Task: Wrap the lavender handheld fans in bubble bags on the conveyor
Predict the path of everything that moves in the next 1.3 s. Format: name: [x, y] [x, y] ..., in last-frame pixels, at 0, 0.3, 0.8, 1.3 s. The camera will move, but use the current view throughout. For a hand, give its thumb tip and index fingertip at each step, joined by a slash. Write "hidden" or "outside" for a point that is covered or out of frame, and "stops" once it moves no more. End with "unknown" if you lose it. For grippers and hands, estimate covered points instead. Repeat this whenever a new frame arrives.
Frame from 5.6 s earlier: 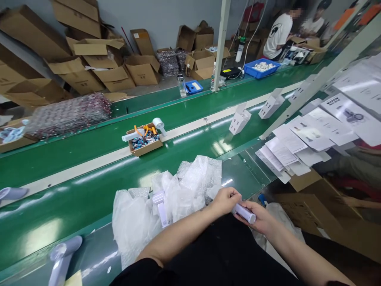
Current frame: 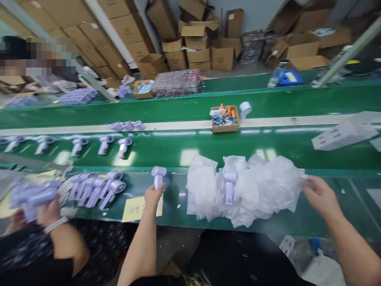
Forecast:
lavender handheld fan: [158, 177] [237, 178] [362, 205] outside
clear bubble bag: [286, 181] [289, 180] [307, 182] [319, 195]
left hand: [166, 183]/[162, 187] [241, 194]/[240, 192] [298, 206]/[310, 206] [305, 197]/[306, 196]
right hand: [303, 184]/[302, 179] [303, 184]/[300, 174] [360, 198]/[350, 197] outside/[369, 246]

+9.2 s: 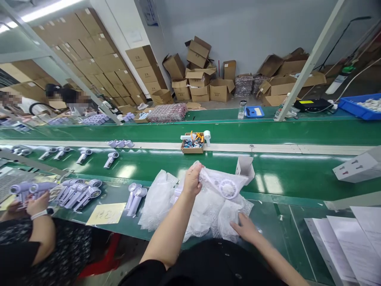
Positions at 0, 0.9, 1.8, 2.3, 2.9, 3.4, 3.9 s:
lavender handheld fan: [220, 184] [258, 164] [258, 161] hidden hidden hidden hidden
lavender handheld fan: [138, 199] [138, 199] [138, 199] [137, 195] [158, 186] [273, 236] [248, 252]
clear bubble bag: [221, 184] [258, 163] [258, 161] hidden hidden hidden hidden
clear bubble bag: [231, 218] [231, 218] [231, 218] [231, 218] [225, 210] [232, 210] [230, 226]
white printed fan box: [245, 169] [251, 175] [257, 168] [265, 163] stops
left hand: [201, 163]/[203, 167] [259, 160]/[258, 159] [258, 187]/[258, 181] [133, 202]/[132, 203] [157, 191]/[157, 195] [224, 236]/[224, 234] [232, 225]/[232, 226]

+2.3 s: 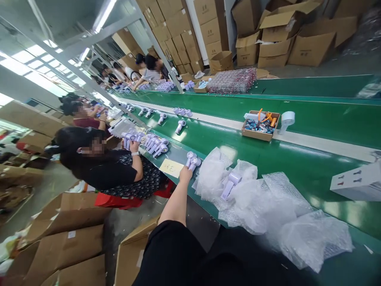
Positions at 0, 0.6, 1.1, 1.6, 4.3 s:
lavender handheld fan: [194, 163] [218, 165] outside outside [327, 244]
clear bubble bag: [313, 238] [300, 229] [313, 235] [315, 259] [331, 241]
left hand: [191, 168]/[190, 168] [217, 171]/[216, 173] [289, 255]/[288, 252] [318, 260]/[315, 259] [334, 226]/[318, 213]

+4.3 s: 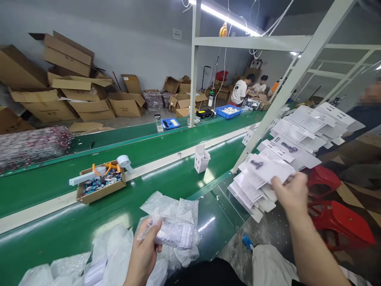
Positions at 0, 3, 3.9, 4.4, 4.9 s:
lavender handheld fan: [174, 234] [223, 224] hidden hidden hidden
clear bubble bag: [168, 233] [223, 223] hidden hidden hidden
white printed fan box: [267, 168] [218, 219] [212, 209] hidden hidden
left hand: [163, 222]/[161, 220] [202, 231]/[208, 231] [208, 223]/[210, 219] outside/[73, 284] outside
right hand: [274, 178]/[286, 171] [214, 229]/[216, 214] [215, 220]/[210, 204] unknown

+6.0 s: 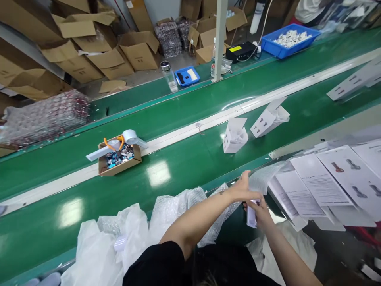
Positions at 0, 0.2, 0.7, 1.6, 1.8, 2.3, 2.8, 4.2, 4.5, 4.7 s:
lavender handheld fan: [252, 212] [252, 208] [248, 225] outside outside outside outside [177, 265] [198, 255] [202, 243]
clear bubble bag: [264, 178] [270, 174] [199, 213] hidden hidden hidden hidden hidden hidden hidden
clear bubble bag: [214, 216] [216, 213] [221, 205] [200, 253] [202, 264] [211, 239] [208, 232] [180, 256] [200, 235] [203, 223]
white printed fan box: hidden hidden hidden hidden hidden hidden hidden [285, 225] [239, 216] [219, 211]
left hand: [259, 197]/[249, 172] [254, 189]/[260, 182] [183, 203]/[184, 193] [191, 248]/[193, 248] [191, 263]/[195, 261] [203, 274]/[206, 266] [216, 274]/[223, 272] [151, 237]/[153, 221] [168, 231]/[165, 217] [188, 234]/[188, 223]
right hand: [246, 200]/[252, 191] [245, 198]/[253, 189] [248, 219]/[238, 210] outside/[205, 262] outside/[209, 262] [214, 280]/[221, 260] [229, 275]/[235, 275] [299, 251]/[310, 233] unknown

